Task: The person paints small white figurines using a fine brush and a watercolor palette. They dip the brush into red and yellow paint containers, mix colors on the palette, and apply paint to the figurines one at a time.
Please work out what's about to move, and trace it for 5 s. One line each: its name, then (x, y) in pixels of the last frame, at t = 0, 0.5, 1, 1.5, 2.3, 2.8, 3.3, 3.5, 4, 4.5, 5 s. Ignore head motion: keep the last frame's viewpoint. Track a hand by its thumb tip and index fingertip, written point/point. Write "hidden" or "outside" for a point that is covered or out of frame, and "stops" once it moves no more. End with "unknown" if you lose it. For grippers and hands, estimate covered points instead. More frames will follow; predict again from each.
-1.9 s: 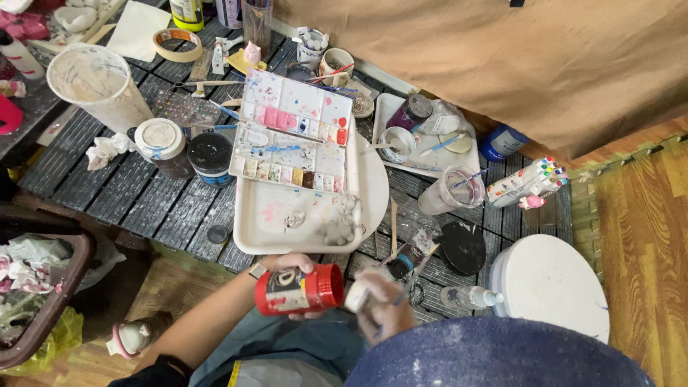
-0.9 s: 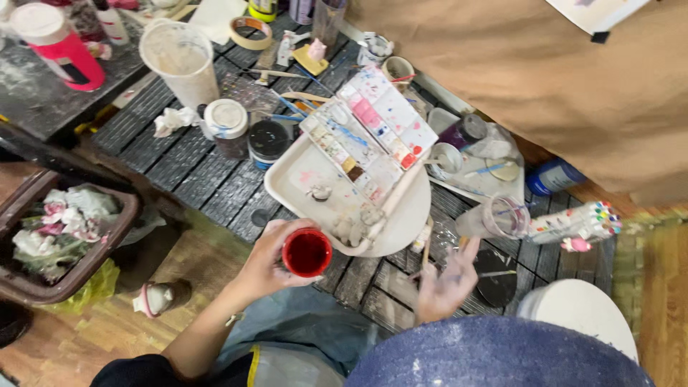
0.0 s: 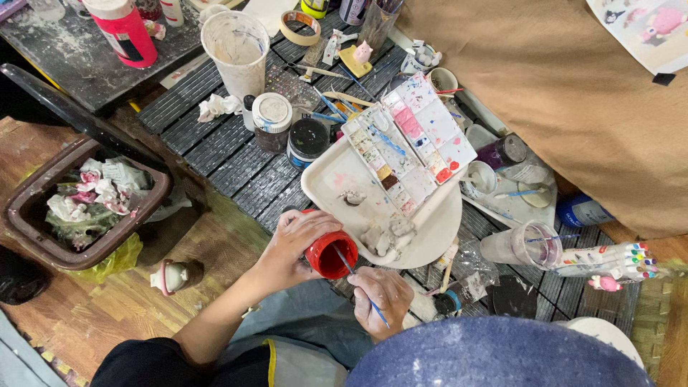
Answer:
red paint jar: (331, 254) (332, 253) (329, 249) (325, 246) (329, 247) (321, 240) (270, 189) (277, 187) (273, 176) (277, 168) (277, 168)
fine blue-handled paintbrush: (361, 287) (355, 283) (391, 269) (409, 265) (401, 279) (434, 267) (444, 207) (437, 200) (426, 188) (435, 175) (433, 167)
left hand: (332, 276)/(337, 226) (331, 276)/(338, 228) (330, 271)/(334, 223) (328, 271)/(330, 223) (329, 269)/(332, 220) (326, 266)/(324, 216) (293, 207)/(267, 163) (297, 207)/(275, 164) (297, 193)/(271, 152) (299, 185)/(266, 139) (341, 239)/(341, 223)
right hand: (355, 284)/(356, 276) (347, 275)/(350, 270) (427, 274)/(409, 273) (452, 268)/(430, 266) (436, 297)/(418, 286) (463, 269)/(443, 267) (455, 208)/(452, 205) (441, 198)/(437, 195) (437, 187)/(431, 186) (443, 170)/(436, 171) (448, 155)/(436, 163)

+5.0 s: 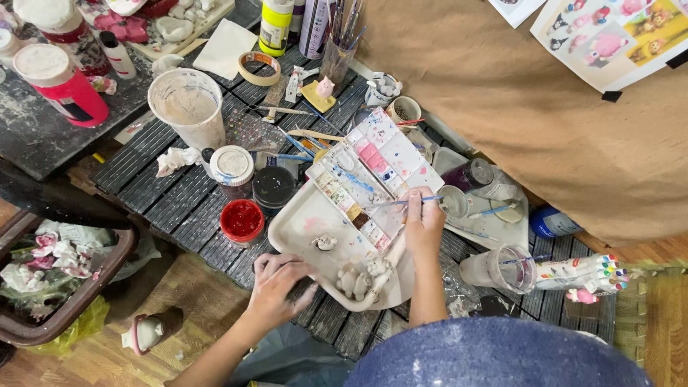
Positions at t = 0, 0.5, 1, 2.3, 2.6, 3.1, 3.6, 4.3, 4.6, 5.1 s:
right hand: (414, 191)/(405, 198) (408, 189)/(400, 194) (403, 188)/(394, 197) (407, 184)/(397, 192) (409, 184)/(398, 194) (405, 183)/(395, 191) (401, 186)/(391, 190) (405, 184)/(397, 191) (402, 186)/(393, 193) (399, 187)/(389, 193)

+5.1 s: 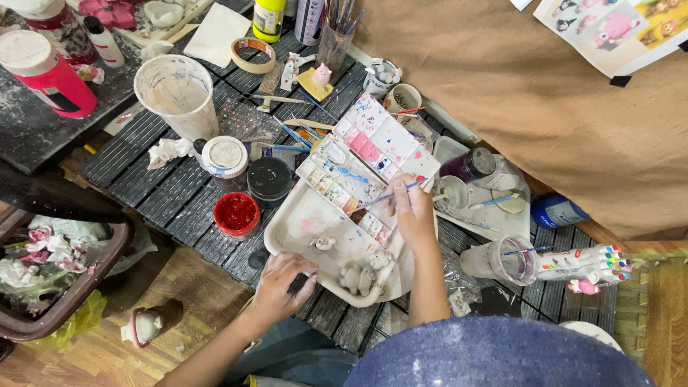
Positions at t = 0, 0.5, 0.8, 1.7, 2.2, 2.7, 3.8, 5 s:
fine blue-handled paintbrush: (391, 195) (388, 193) (386, 194) (400, 201) (401, 199) (401, 200) (400, 204) (404, 200)
right hand: (398, 181)/(388, 188) (396, 179)/(388, 189) (393, 179)/(386, 189) (399, 195)/(395, 195) (402, 192)/(395, 196) stops

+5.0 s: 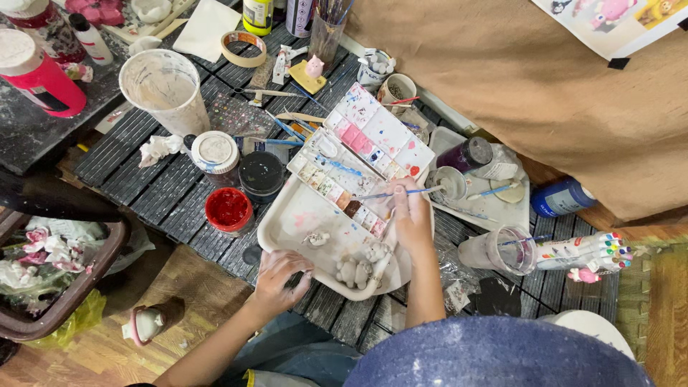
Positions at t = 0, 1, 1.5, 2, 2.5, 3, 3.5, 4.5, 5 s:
fine blue-handled paintbrush: (398, 193) (399, 198) (399, 196) (405, 213) (401, 213) (408, 208) (397, 207) (394, 198) (390, 194)
right hand: (399, 187)/(389, 192) (406, 197)/(405, 191) (413, 193)/(409, 190) (415, 211)/(413, 210) (407, 210)/(403, 209) (423, 204)/(415, 204) (398, 202)/(394, 201) (396, 191)/(387, 195) (399, 188)/(392, 189)

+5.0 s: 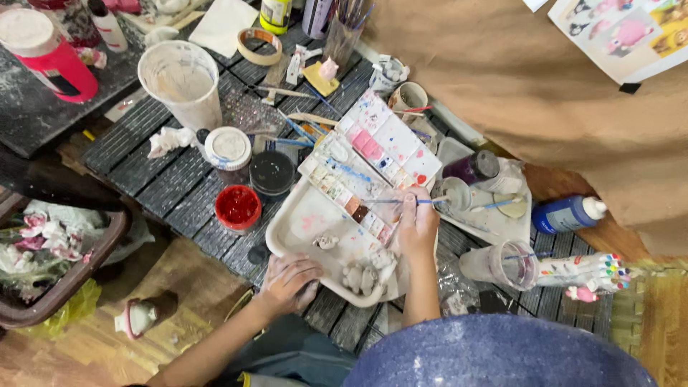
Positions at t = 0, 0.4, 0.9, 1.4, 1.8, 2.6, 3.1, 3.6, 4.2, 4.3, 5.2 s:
fine blue-handled paintbrush: (400, 201) (396, 203) (402, 201) (404, 203) (404, 200) (393, 198) (403, 199) (403, 203) (406, 218) (406, 216) (412, 216)
right hand: (409, 196)/(402, 197) (400, 192)/(392, 195) (405, 193)/(395, 197) (410, 195)/(401, 197) (403, 192)/(397, 193) (400, 188)/(393, 194) (407, 190)/(401, 190) (405, 204)/(402, 198) (403, 219)/(401, 214) (405, 222)/(405, 216) (410, 219)/(411, 212)

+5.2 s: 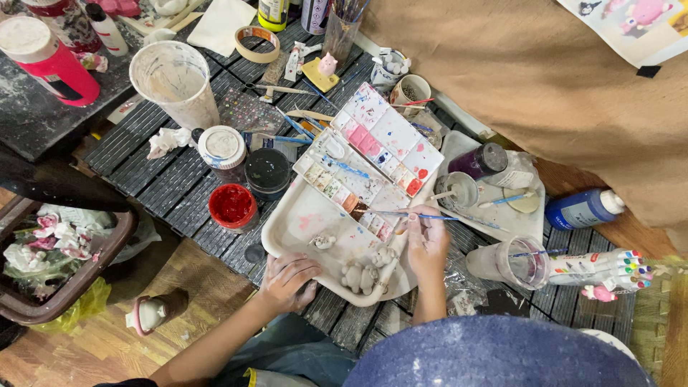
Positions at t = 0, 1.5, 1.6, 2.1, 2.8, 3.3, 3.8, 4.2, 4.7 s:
fine blue-handled paintbrush: (413, 214) (404, 206) (399, 204) (398, 206) (400, 203) (400, 203) (406, 202) (410, 195) (401, 200)
right hand: (411, 217)/(413, 210) (396, 206)/(396, 199) (393, 206)/(394, 200) (398, 206)/(397, 200) (395, 203)/(396, 196) (397, 203)/(393, 200) (407, 201)/(406, 196) (414, 197)/(412, 193) (402, 202)/(401, 197)

